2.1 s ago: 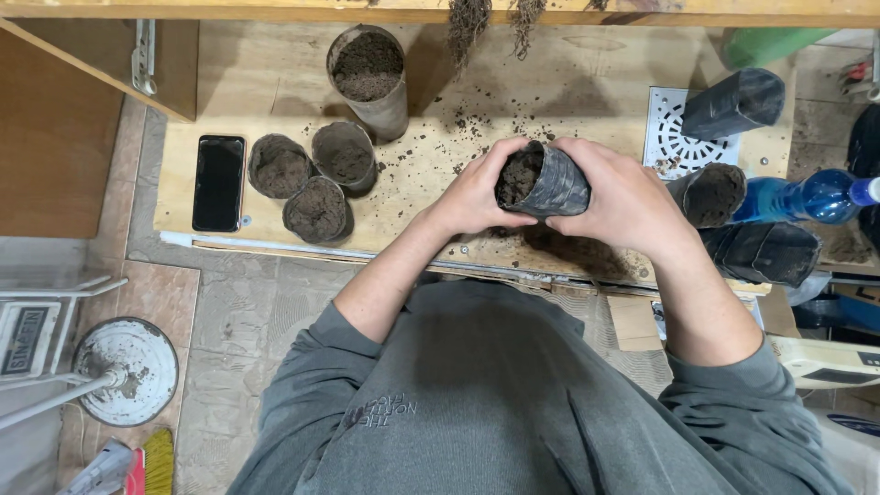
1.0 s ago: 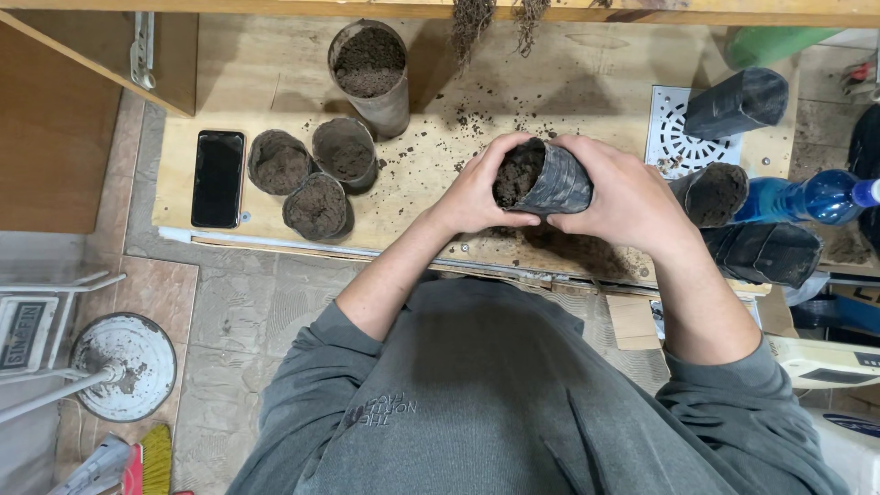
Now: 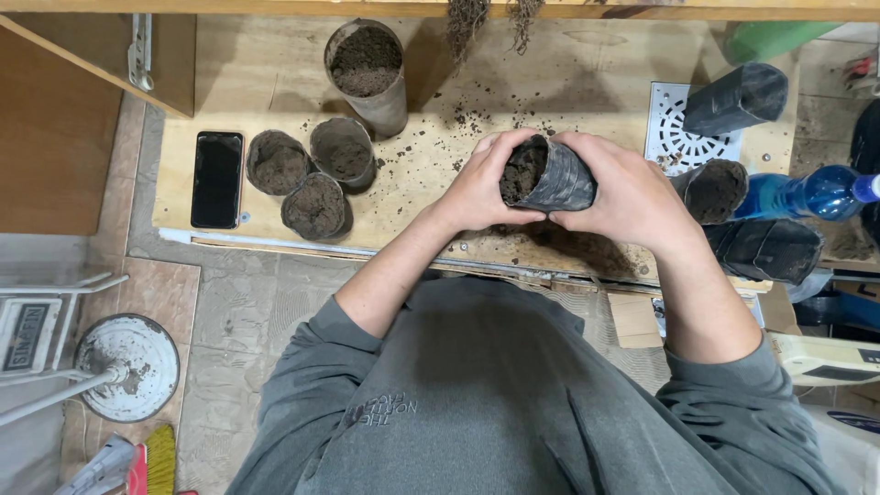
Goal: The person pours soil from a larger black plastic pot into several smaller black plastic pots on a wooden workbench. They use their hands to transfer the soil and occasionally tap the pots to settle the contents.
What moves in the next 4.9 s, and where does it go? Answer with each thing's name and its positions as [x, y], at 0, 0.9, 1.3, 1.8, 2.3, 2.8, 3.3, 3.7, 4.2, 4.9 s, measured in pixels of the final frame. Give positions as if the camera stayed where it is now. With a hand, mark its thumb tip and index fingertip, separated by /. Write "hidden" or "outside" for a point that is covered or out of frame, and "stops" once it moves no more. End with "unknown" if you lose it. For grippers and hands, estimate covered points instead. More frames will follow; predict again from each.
left hand: [544, 224]/[537, 132] [545, 220]/[545, 131] [542, 220]/[540, 135] [541, 215]/[539, 133] [541, 217]/[541, 139] [539, 214]/[539, 136] [539, 212]/[538, 143] [540, 219]/[538, 125] [528, 218]/[538, 117] [530, 215]/[538, 109]
right hand: [554, 221]/[552, 137] [555, 220]/[549, 139] [552, 221]/[547, 140] [550, 218]/[550, 137] [567, 234]/[560, 148] [568, 230]/[578, 136] [557, 232]/[581, 145] [565, 221]/[594, 146] [569, 217]/[599, 142] [571, 212]/[603, 137]

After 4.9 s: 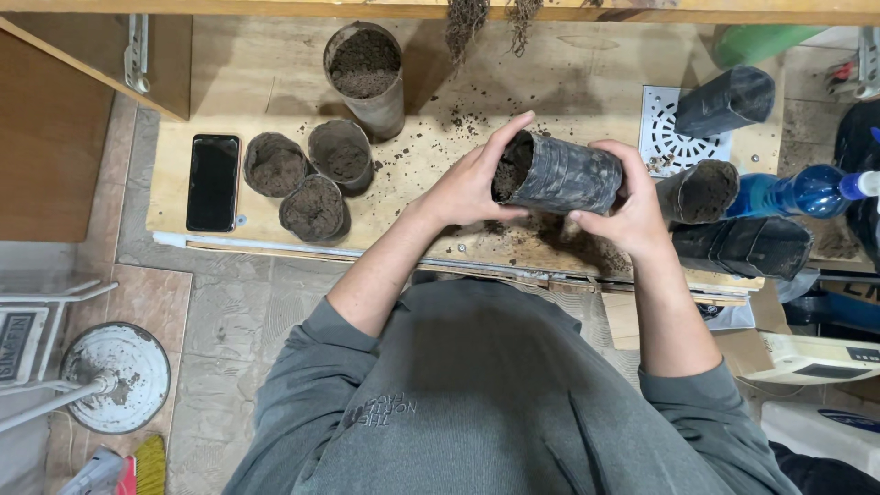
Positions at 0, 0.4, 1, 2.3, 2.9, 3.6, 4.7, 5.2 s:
large black plastic pot of soil: [557, 173] [556, 174] [554, 172] [556, 173] [556, 172] [588, 164] [575, 177] [593, 191]
left hand: [527, 217]/[534, 112] [526, 215]/[531, 119] [528, 209]/[528, 127] [531, 219]/[527, 126] [534, 223]/[527, 122] [539, 229]/[532, 119] [569, 232]/[546, 124] [584, 263]/[563, 122]
right hand: [567, 213]/[597, 140] [566, 215]/[593, 141] [566, 213]/[592, 139] [573, 211]/[599, 138] [573, 213]/[594, 145] [604, 205]/[592, 163] [626, 218]/[598, 197] [602, 218]/[619, 148]

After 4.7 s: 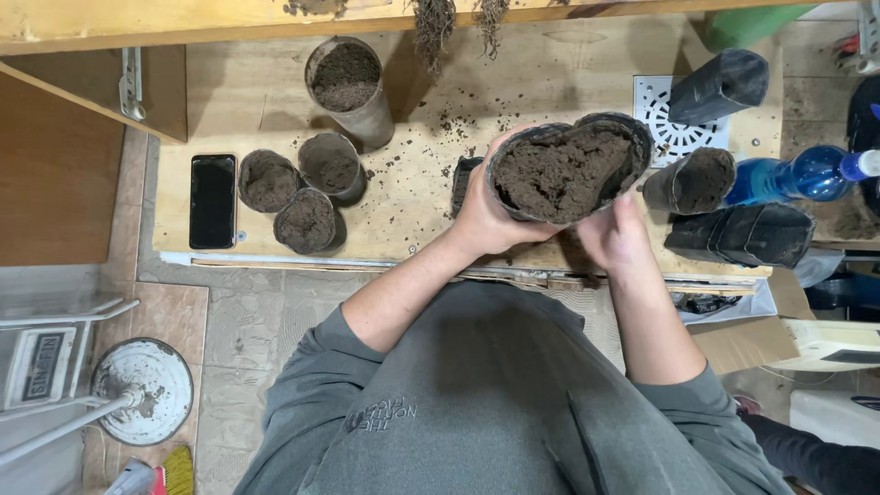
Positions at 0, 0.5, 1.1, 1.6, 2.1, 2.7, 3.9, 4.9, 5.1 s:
large black plastic pot of soil: [568, 172] [583, 186] [585, 178] [546, 177] [534, 174] [527, 172] [523, 169] [543, 168] [534, 171]
left hand: [561, 228]/[530, 122] [577, 259]/[547, 119] [524, 254]/[510, 103] [500, 242]/[496, 130] [515, 235]/[514, 128] [517, 230]/[513, 135] [517, 218]/[503, 132] [474, 197]/[499, 127] [481, 214]/[500, 125]
right hand: [625, 211]/[597, 191] [594, 213]/[609, 141] [567, 221]/[607, 147] [546, 220]/[575, 145] [538, 216]/[551, 141] [541, 218]/[541, 136] [536, 213]/[529, 132] [553, 207]/[553, 133] [546, 211]/[543, 138]

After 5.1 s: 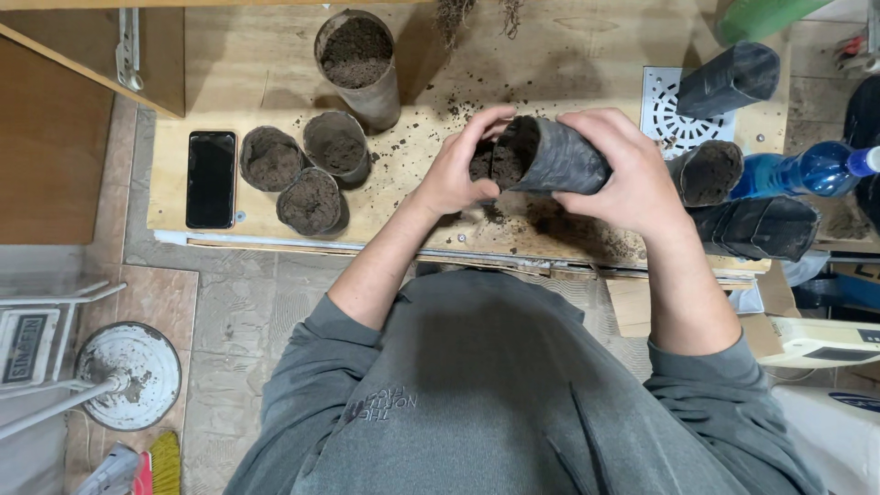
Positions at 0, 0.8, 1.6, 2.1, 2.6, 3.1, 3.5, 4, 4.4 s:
left hand: [494, 197]/[514, 107] [530, 195]/[524, 118] [533, 213]/[522, 108] [534, 206]/[522, 111] [438, 139]/[495, 96] [451, 135]/[501, 101] [521, 213]/[519, 110] [523, 192]/[518, 140] [529, 183]/[509, 159]

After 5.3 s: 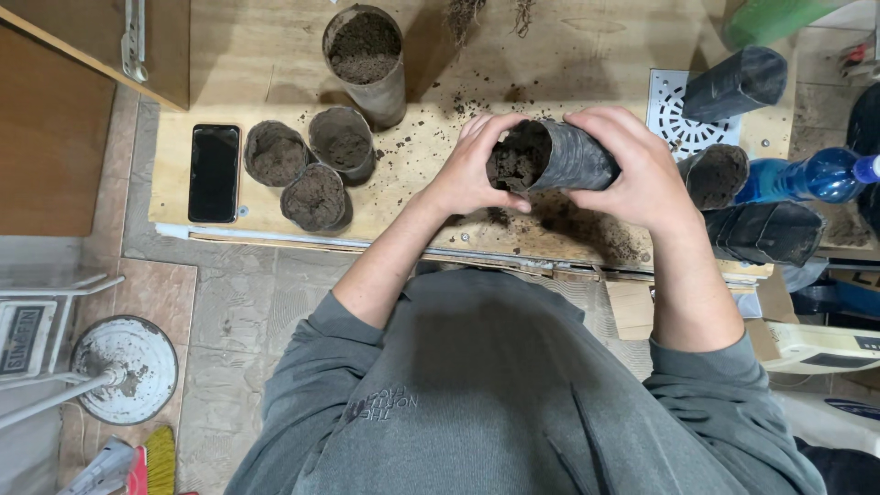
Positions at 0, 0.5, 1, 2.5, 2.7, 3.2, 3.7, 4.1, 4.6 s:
large black plastic pot of soil: [554, 157] [554, 162] [563, 163] [598, 150] [607, 148] [605, 153] [601, 153] [603, 154] [615, 154]
small black plastic pot: hidden hidden [501, 169] [491, 173] [487, 169] [437, 161] [416, 141] stops
left hand: [533, 214]/[527, 116] [535, 216]/[531, 122] [533, 213]/[529, 124] [490, 209]/[490, 142] [494, 208]/[486, 146] [462, 184]/[424, 139] [443, 152]/[395, 123] [445, 148]/[394, 117] [405, 194]/[370, 163]
right hand: [568, 189]/[570, 120] [572, 189]/[568, 128] [576, 189]/[576, 128] [596, 185]/[636, 120] [599, 187]/[641, 124] [598, 188]/[637, 131] [593, 189]/[633, 129] [594, 189]/[634, 131] [605, 189]/[650, 132]

